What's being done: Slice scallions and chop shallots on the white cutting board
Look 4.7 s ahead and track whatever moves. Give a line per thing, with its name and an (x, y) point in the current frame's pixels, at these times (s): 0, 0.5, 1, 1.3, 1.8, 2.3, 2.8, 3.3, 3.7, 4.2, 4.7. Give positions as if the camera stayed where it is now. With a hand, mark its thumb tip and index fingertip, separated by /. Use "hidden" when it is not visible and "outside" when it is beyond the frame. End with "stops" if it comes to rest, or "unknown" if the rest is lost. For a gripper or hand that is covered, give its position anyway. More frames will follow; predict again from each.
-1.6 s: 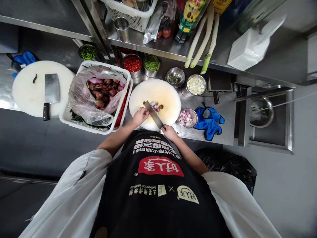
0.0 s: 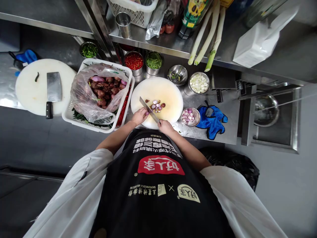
kitchen knife with black handle: (151, 112) (156, 115) (153, 114) (157, 117) (157, 114) (157, 114) (156, 116) (156, 115) (157, 115) (157, 115) (153, 113)
left hand: (147, 115)/(148, 114) (148, 114)/(149, 114) (148, 115)/(150, 116) (120, 101)/(121, 100) (106, 100)/(102, 93) (148, 116)/(150, 115) (148, 115)/(149, 114) (147, 116)/(148, 113) (147, 113)/(148, 109) (147, 114)/(149, 113) (148, 114)/(149, 114)
right hand: (158, 124)/(159, 125) (165, 128)/(165, 127) (160, 126)/(160, 126) (166, 128)/(165, 126) (166, 125)/(165, 125) (165, 127)/(165, 126) (163, 128)/(163, 128) (162, 126)/(163, 127) (164, 127)/(164, 128) (164, 128)/(165, 129) (161, 127)/(162, 127)

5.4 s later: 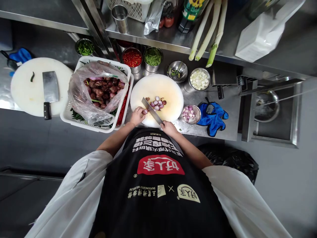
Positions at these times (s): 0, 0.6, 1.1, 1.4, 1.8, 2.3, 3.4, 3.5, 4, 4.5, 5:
purple shallot: hidden hidden hidden hidden (141, 107) (147, 110) stops
left hand: (144, 114)/(145, 111) (147, 113)/(148, 113) (135, 108)/(137, 107) (101, 94)/(100, 92) (139, 111)/(141, 108) (149, 112)/(150, 112) (146, 113)/(148, 109) (145, 112)/(148, 108) (149, 113)/(149, 111) stops

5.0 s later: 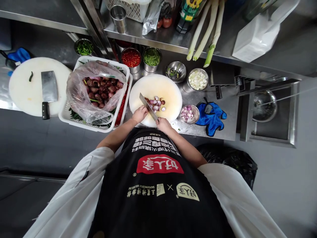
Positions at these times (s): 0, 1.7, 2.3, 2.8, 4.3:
kitchen knife with black handle: (150, 109) (155, 114) (154, 113) (155, 112) (150, 111)
purple shallot: hidden hidden hidden (123, 96) (146, 112)
right hand: (157, 122)/(157, 123) (164, 124)/(165, 126) (163, 123)/(164, 126) (164, 122)/(165, 126) (158, 123)/(159, 125)

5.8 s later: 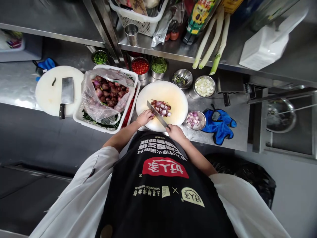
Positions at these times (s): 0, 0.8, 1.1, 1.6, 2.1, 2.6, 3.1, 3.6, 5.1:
kitchen knife with black handle: (158, 116) (159, 116) (160, 116) (158, 116) (162, 116) (161, 126) (159, 120) (156, 118) (154, 113)
left hand: (152, 118)/(153, 116) (150, 115)/(151, 114) (148, 118)/(151, 115) (151, 116)/(153, 116) (151, 113)/(152, 113) (146, 104)/(145, 104) (133, 94)/(135, 93) (114, 83)/(115, 78) (150, 116)/(152, 116)
right hand: (166, 128)/(167, 129) (165, 127)/(166, 129) (166, 128)/(167, 130) (166, 129)/(166, 130) (169, 128)/(169, 129) (172, 134)/(173, 135) (167, 130)/(168, 132) (164, 128)/(165, 130) (162, 125)/(163, 127)

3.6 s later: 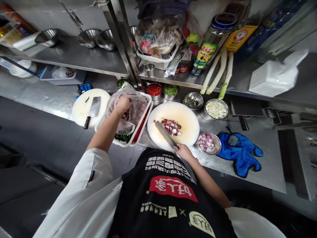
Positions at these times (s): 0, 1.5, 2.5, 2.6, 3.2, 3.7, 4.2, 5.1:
kitchen knife with black handle: (166, 136) (165, 131) (172, 135) (171, 134) (165, 129) (169, 131) (163, 132) (169, 135)
left hand: (132, 103)/(133, 99) (160, 134)/(162, 134) (160, 131)/(162, 127) (160, 133)/(161, 129) (160, 133)/(162, 131) (160, 134)/(161, 130) (160, 133)/(162, 134) (123, 110)/(119, 108)

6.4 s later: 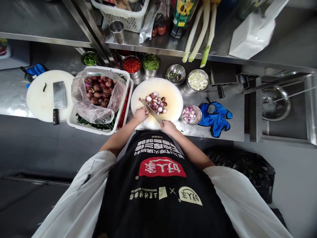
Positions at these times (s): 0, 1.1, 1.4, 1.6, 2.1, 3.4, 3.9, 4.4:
left hand: (147, 114)/(147, 111) (144, 115)/(145, 114) (144, 117)/(145, 114) (146, 114)/(147, 112) (146, 115)/(146, 117) (94, 84)/(87, 79) (146, 112)/(146, 109) (148, 115)/(149, 115)

